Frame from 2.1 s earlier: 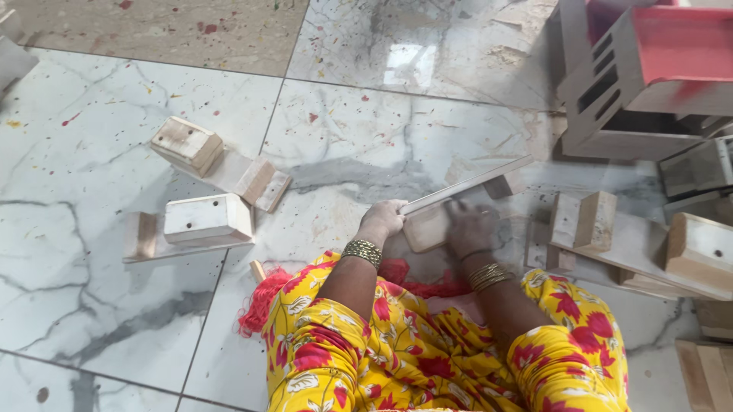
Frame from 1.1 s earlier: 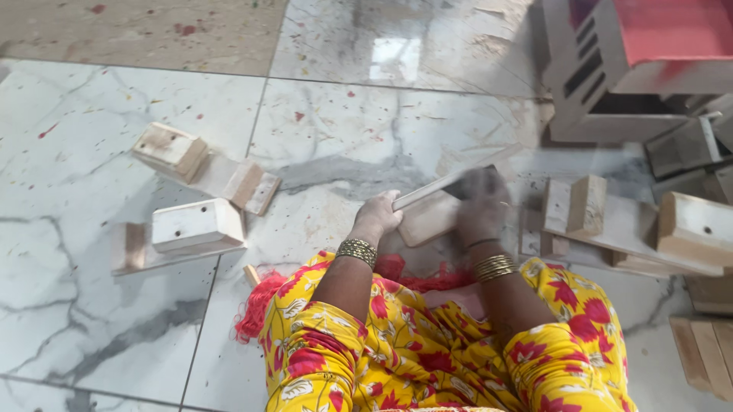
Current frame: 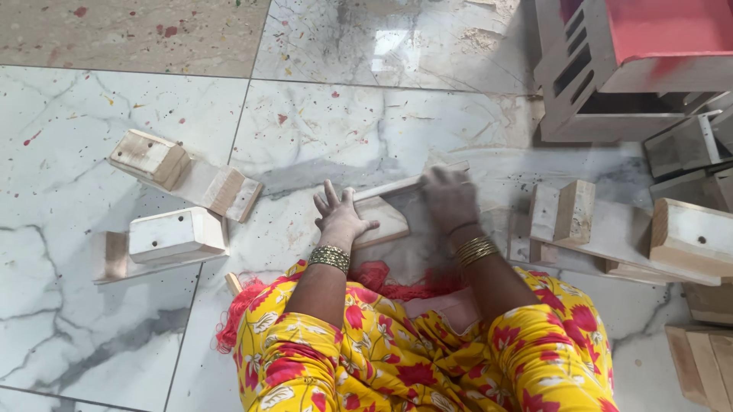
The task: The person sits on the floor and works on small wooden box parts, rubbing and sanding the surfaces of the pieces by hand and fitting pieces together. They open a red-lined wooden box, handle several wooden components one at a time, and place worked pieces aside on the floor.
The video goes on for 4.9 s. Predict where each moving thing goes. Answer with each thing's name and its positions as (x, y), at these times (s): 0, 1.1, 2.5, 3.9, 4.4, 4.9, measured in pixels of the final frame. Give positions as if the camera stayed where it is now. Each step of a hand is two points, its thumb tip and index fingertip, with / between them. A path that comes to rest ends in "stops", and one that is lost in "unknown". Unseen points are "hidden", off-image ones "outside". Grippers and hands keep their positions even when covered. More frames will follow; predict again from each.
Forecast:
wooden toy base with attached blocks: (399, 206) (413, 209) stops
dark sandpaper piece: (433, 181) (466, 177) hidden (452, 198) (462, 188) (443, 188)
left hand: (379, 228)/(350, 189) (394, 240)/(383, 191) (394, 237)/(380, 192) (387, 237)/(376, 189) stops
right hand: (428, 190)/(428, 182) (446, 199)/(450, 178) (427, 207)/(427, 194) (452, 224)/(453, 194) (454, 205)/(458, 182) (440, 210)/(437, 186)

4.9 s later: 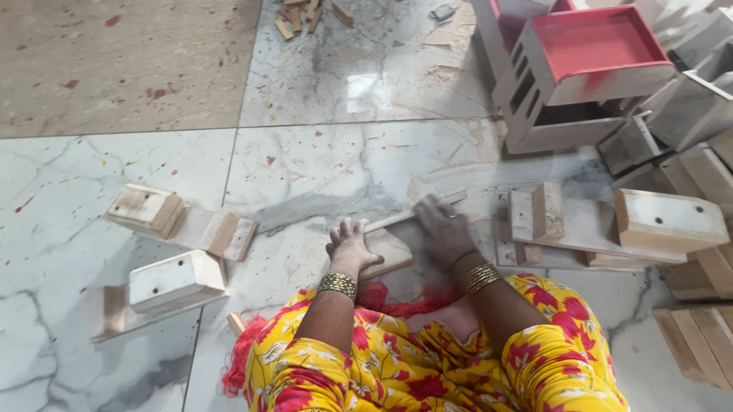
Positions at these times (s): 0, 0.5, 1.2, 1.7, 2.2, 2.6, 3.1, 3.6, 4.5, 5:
dark sandpaper piece: (428, 208) (463, 204) (456, 210) hidden hidden hidden hidden (420, 243) (416, 226) (414, 224)
left hand: (384, 263)/(364, 219) (391, 264)/(366, 207) (359, 265)/(335, 210) (374, 267)/(357, 216) (373, 256)/(368, 217) (373, 253)/(364, 211) (373, 260)/(368, 222) (374, 259)/(368, 220) (378, 258)/(371, 218) (354, 240)/(351, 208)
right hand: (429, 229)/(423, 207) (439, 222)/(465, 198) (438, 226)/(458, 223) (416, 238)/(420, 215) (406, 276)/(409, 236) (404, 261)/(394, 241) (399, 267)/(392, 258) (418, 262)/(421, 248) (404, 258)/(402, 232) (429, 263)/(418, 242)

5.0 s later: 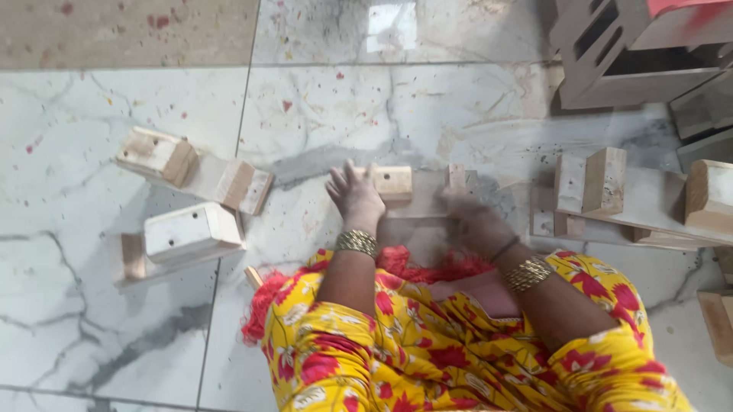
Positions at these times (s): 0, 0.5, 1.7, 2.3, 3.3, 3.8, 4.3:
dark sandpaper piece: (438, 182) (436, 179) (436, 196) (441, 168) (448, 156) (459, 168) (470, 180)
left hand: (373, 196)/(372, 162) (385, 210)/(388, 166) (389, 209)/(386, 170) (388, 203)/(385, 168) (386, 204)/(387, 169) (394, 203)/(388, 164) (392, 203)/(386, 164)
right hand: (452, 225)/(442, 202) (437, 190)/(443, 165) (424, 213)/(441, 178) (424, 188)/(443, 155) (436, 169)/(449, 139) (455, 238)/(445, 220) (464, 209)/(460, 173)

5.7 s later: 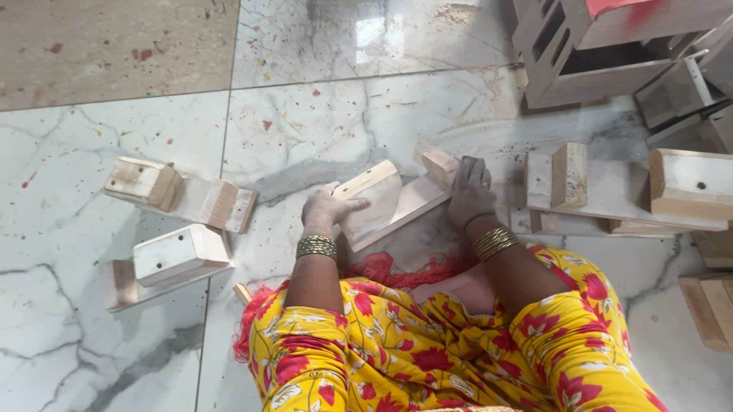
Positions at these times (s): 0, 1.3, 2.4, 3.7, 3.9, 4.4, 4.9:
wooden toy base with attached blocks: (397, 198) (435, 186) (448, 181) stops
dark sandpaper piece: (471, 169) (398, 195) (433, 187) (408, 203) (474, 169) hidden hidden
left hand: (368, 205)/(344, 190) (399, 212)/(376, 184) (398, 220)/(396, 176) (395, 217)/(392, 173) (398, 221)/(394, 175) (391, 216)/(391, 171) (411, 209)/(395, 181)
right hand: (454, 194)/(467, 159) (416, 219)/(401, 184) (424, 219)/(427, 181) (421, 223)/(413, 201) (457, 190)/(459, 160) (437, 204)/(443, 178) (466, 166)/(473, 141)

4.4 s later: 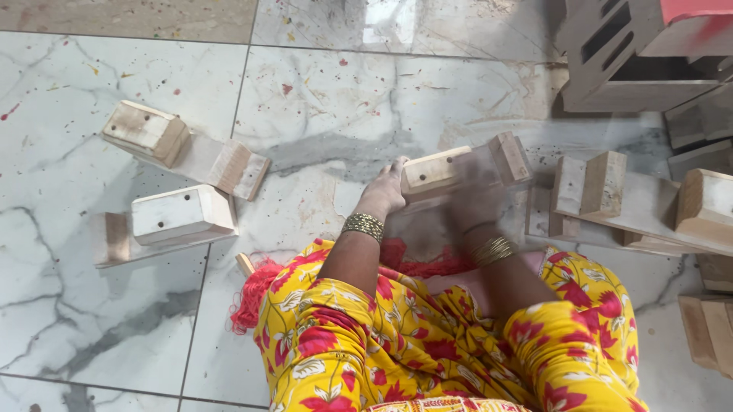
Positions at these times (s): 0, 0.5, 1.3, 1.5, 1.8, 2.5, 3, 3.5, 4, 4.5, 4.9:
wooden toy base with attached blocks: (458, 172) (462, 173) (448, 159) (440, 160) (422, 167) (409, 158) (409, 171) (412, 170) (401, 170) (414, 181) (424, 180)
dark sandpaper piece: hidden hidden hidden hidden (385, 200) (409, 152) (441, 167) (437, 166) (412, 164) (447, 166) (380, 182)
left hand: (401, 202)/(405, 156) (423, 197)/(409, 167) (390, 145)/(389, 154) (388, 149)/(378, 156) (375, 142)/(355, 152) (352, 136)/(338, 144) (406, 196)/(364, 133) (407, 191)/(379, 132) (381, 167)/(359, 138) (375, 199)/(345, 154) (369, 229)/(354, 210)
right hand: (448, 195)/(457, 170) (485, 161)/(495, 137) (426, 210)/(408, 188) (444, 183)/(430, 161) (396, 217)/(384, 194) (416, 191)/(414, 148) (435, 185)/(434, 134) (444, 212)/(430, 171) (398, 197)/(405, 150) (427, 177)/(438, 148) (381, 207)/(385, 172)

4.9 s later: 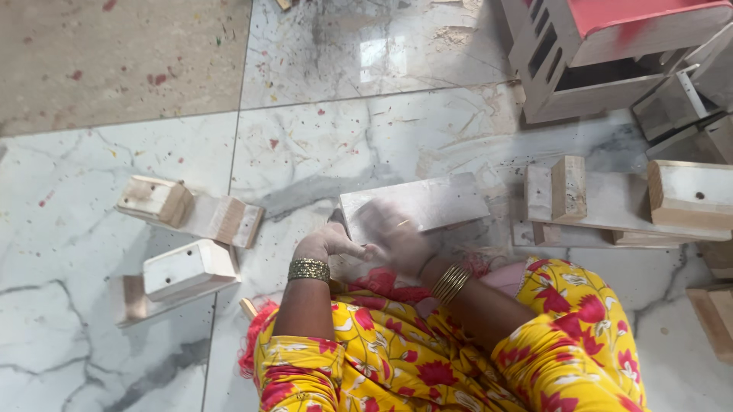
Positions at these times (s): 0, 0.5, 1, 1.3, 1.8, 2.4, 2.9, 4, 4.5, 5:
wooden toy base with attached blocks: (415, 206) (417, 204) (425, 200) (413, 198) (397, 220) (413, 214) (414, 214) (400, 204) (380, 204) (371, 212)
dark sandpaper piece: (371, 214) (459, 179) (462, 180) (402, 194) hidden hidden hidden (453, 183) (447, 185) (437, 190)
left hand: (366, 260)/(354, 244) (371, 227)/(369, 196) (350, 179)/(369, 178) (396, 220)/(353, 186) (390, 229)/(351, 215) (391, 216)/(366, 220) (389, 217)/(373, 217) (353, 201)/(339, 206) (327, 197)/(314, 202) (321, 198)/(311, 209)
right hand: (375, 238)/(374, 204) (431, 186)/(443, 157) (439, 184)/(450, 158) (409, 221)/(404, 193) (412, 237)/(406, 193) (444, 181)/(439, 160) (418, 204)/(413, 188) (451, 199)/(451, 162) (444, 195)/(438, 172) (440, 202)/(428, 179)

